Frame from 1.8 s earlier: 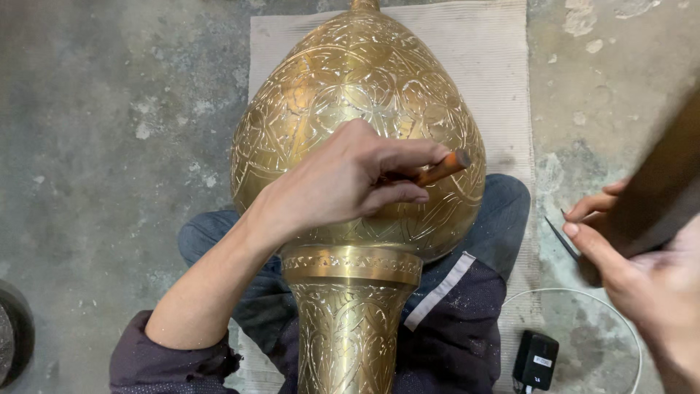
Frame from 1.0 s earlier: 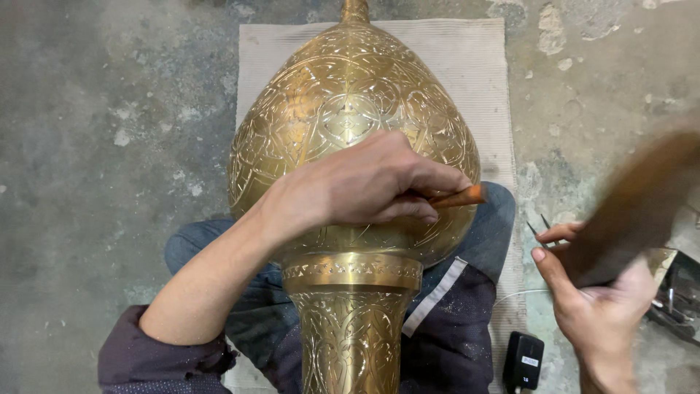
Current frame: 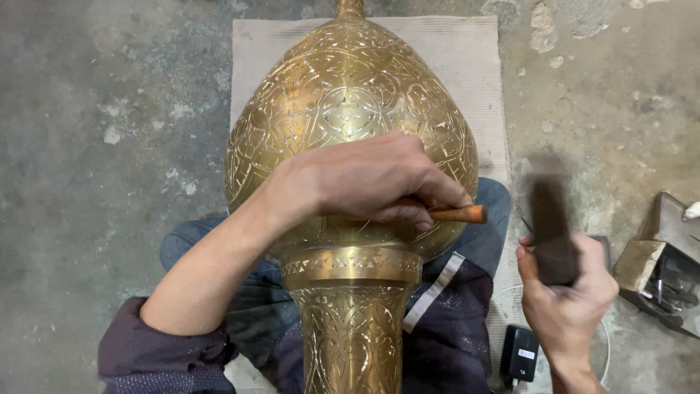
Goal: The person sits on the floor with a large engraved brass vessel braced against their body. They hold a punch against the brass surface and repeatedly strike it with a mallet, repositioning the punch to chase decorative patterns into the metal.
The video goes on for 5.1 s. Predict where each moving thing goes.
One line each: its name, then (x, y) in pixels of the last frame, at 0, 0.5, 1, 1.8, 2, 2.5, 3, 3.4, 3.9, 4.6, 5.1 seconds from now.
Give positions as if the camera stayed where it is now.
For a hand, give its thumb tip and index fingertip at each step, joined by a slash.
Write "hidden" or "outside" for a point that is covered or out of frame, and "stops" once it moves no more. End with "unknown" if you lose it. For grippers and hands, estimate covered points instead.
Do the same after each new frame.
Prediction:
orange-handled metal punch: (453, 214) (449, 184) (396, 156) (404, 164) (405, 166) (399, 172) (395, 175) (388, 187) hidden hidden (324, 173)
flat dark wooden mallet: (551, 224) (516, 218) (480, 189) (543, 123) (539, 128) (603, 106) (633, 108) (513, 161) (518, 185) (510, 195) (542, 192)
left hand: (436, 223)/(470, 213) (434, 202)/(459, 193) (402, 176)/(405, 119) (407, 187)/(410, 141) (402, 184)/(408, 138) (400, 184)/(404, 147) (397, 188)/(399, 151) (391, 192)/(392, 176) (387, 199)/(392, 188) (387, 204)/(385, 198) (350, 175)/(342, 163)
right hand: (521, 246)/(549, 229) (512, 256)/(530, 236) (532, 222)/(527, 198) (596, 193)/(580, 139) (599, 188)/(584, 173) (589, 191)/(586, 182) (597, 191)/(591, 177) (603, 189)/(592, 171) (613, 193)/(590, 166) (624, 200)/(574, 171) (595, 240)/(597, 199)

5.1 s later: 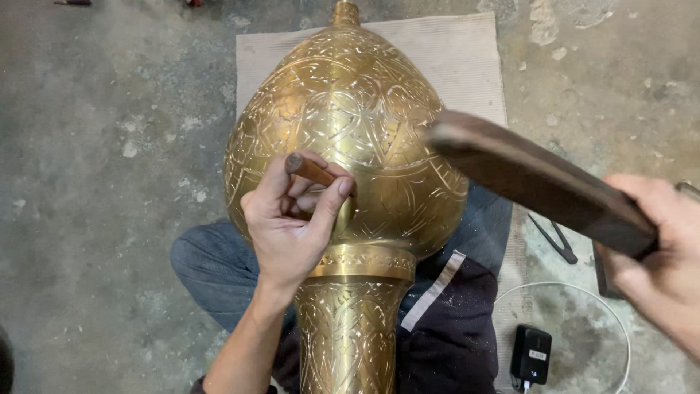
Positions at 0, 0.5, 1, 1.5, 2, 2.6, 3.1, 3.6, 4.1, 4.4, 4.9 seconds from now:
orange-handled metal punch: (318, 175) (331, 176) (292, 165) (308, 164) (323, 171) (301, 176) (272, 175) (323, 143) (413, 143) (410, 153) (426, 172)
flat dark wooden mallet: (545, 186) (496, 228) (518, 231) (515, 230) (510, 236) (511, 234) (506, 236) (508, 231) (507, 222) (485, 219) (532, 202)
left hand: (344, 176)/(335, 165) (352, 188)/(343, 175) (319, 177)/(305, 157) (333, 182)/(319, 154) (344, 184)/(342, 166) (327, 194)/(313, 168) (297, 184)/(284, 162) (342, 170)/(333, 135) (411, 168)/(444, 124) (403, 175)/(443, 141) (407, 196)/(451, 163)
right hand: (603, 234)/(602, 192) (501, 273)/(511, 246) (484, 269)/(495, 255) (479, 267)/(491, 251) (475, 272)/(486, 259) (476, 272)/(487, 257) (475, 271)/(485, 254) (477, 268)/(487, 249) (480, 259)/(499, 238) (490, 246)/(506, 224) (508, 222)/(523, 207)

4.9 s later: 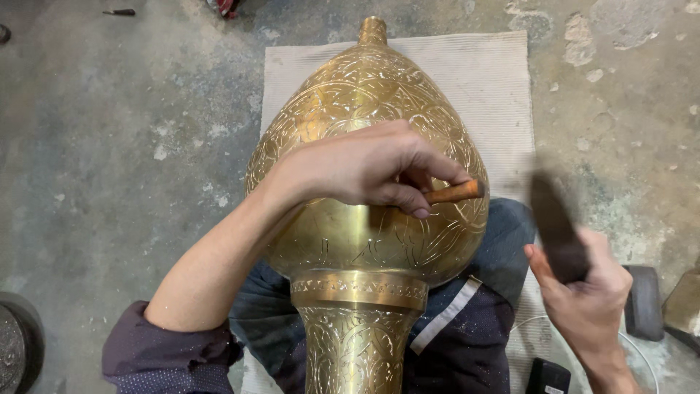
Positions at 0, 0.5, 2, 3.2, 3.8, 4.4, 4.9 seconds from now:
orange-handled metal punch: (446, 195) (441, 173) (429, 166) (443, 174) (452, 180) (451, 184) (454, 190)
flat dark wooden mallet: (558, 230) (626, 202) (596, 142) (647, 141) (697, 177) (616, 189) (587, 204)
left hand: (426, 218)/(473, 188) (431, 199)/(471, 158) (428, 190)/(450, 143) (443, 193)/(456, 150) (448, 209)/(467, 174) (447, 206)/(464, 174) (448, 218)/(470, 191)
right hand: (530, 248)/(548, 234) (555, 250)/(579, 240) (595, 202)/(608, 156) (628, 187)/(616, 180) (659, 210)/(667, 190) (661, 232)/(679, 209) (629, 261)/(656, 215)

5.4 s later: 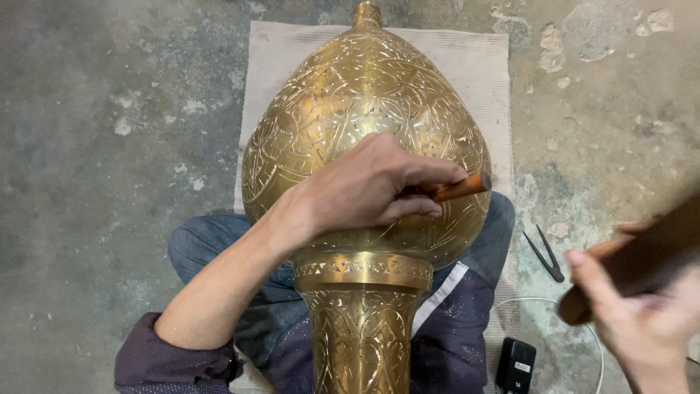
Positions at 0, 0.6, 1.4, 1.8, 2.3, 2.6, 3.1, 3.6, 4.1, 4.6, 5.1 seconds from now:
orange-handled metal punch: (454, 189) (459, 208) (453, 210) (409, 180) (437, 183) (442, 191) (451, 191) (455, 197) (460, 206) (464, 209) (461, 212)
flat dark wooden mallet: (640, 257) (533, 244) (525, 244) (537, 186) (519, 171) (528, 181) (570, 203) (645, 227) (656, 234) (644, 218) (577, 213)
left hand: (442, 208)/(465, 187) (438, 223)/(472, 204) (431, 225)/(459, 215) (411, 195)/(416, 183) (431, 203)/(445, 184) (438, 210)/(463, 192) (440, 204)/(460, 192) (449, 216)/(463, 199) (451, 215)/(472, 203) (458, 216)/(459, 217) (450, 219)/(464, 217)
right hand: (564, 254)/(600, 225) (534, 275)/(561, 259) (523, 274)/(550, 253) (602, 238)/(607, 181) (588, 216)/(584, 169) (582, 219)/(594, 183) (570, 221)/(577, 207) (569, 220)/(601, 197) (569, 225)/(604, 202) (562, 230)/(600, 202) (561, 250)/(582, 221)

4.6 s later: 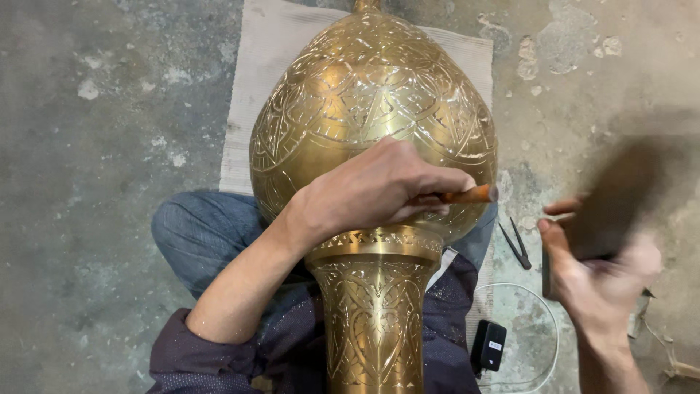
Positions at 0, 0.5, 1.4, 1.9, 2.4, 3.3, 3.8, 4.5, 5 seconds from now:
orange-handled metal punch: (460, 196) (459, 199) (349, 115) (362, 113) (369, 129) (394, 121) (407, 124) (413, 129) (418, 132)
flat dark wooden mallet: (610, 208) (552, 205) (503, 182) (533, 150) (528, 25) (534, 18) (563, 35) (532, 92) (518, 88)
left hand: (455, 202)/(455, 203) (448, 205)/(460, 204) (371, 131)/(366, 113) (385, 119)/(367, 97) (389, 132)/(376, 123) (412, 137)/(401, 114) (422, 143)/(416, 100) (428, 147)/(428, 104) (425, 151)/(425, 108)
right hand: (541, 219)/(575, 194) (536, 238)/(556, 212) (505, 225)/(525, 179) (572, 193)/(569, 139) (600, 88)/(587, 18) (605, 26)/outside (643, 74)/(608, 37) (614, 118)/(593, 69) (608, 92)/(587, 48)

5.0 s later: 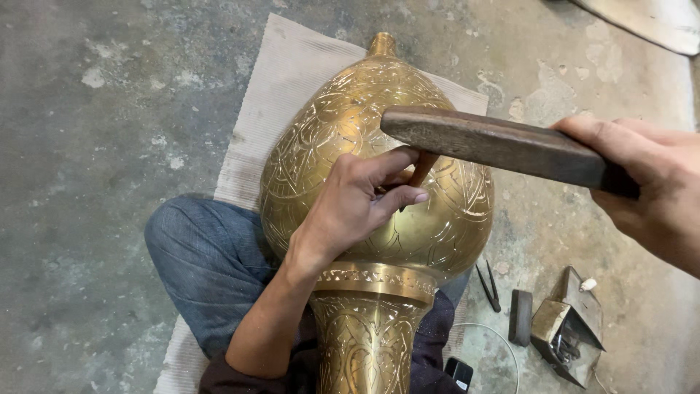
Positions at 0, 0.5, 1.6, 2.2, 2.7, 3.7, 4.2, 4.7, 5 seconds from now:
orange-handled metal punch: (419, 174) (419, 174) (421, 180) (417, 178) (415, 185) (406, 195) (384, 203) (418, 197) (441, 198)
flat dark wooden mallet: (512, 150) (580, 118) (650, 96) (622, 93) (516, 119) (530, 102) (462, 162) (522, 156) (546, 184)
left hand: (423, 193)/(428, 154) (426, 197)/(432, 160) (428, 196)/(434, 164) (426, 189)/(424, 160) (428, 195)/(422, 169) (420, 204)/(410, 171) (406, 214)/(384, 196) (429, 204)/(432, 190) (441, 214)/(453, 197)
right hand: (587, 168)/(574, 129) (572, 160)/(570, 140) (591, 177)/(590, 154) (586, 163)/(581, 112) (582, 173)/(573, 143) (602, 159)/(589, 139) (577, 165)/(549, 142) (607, 194)/(608, 169) (610, 222)/(617, 197)

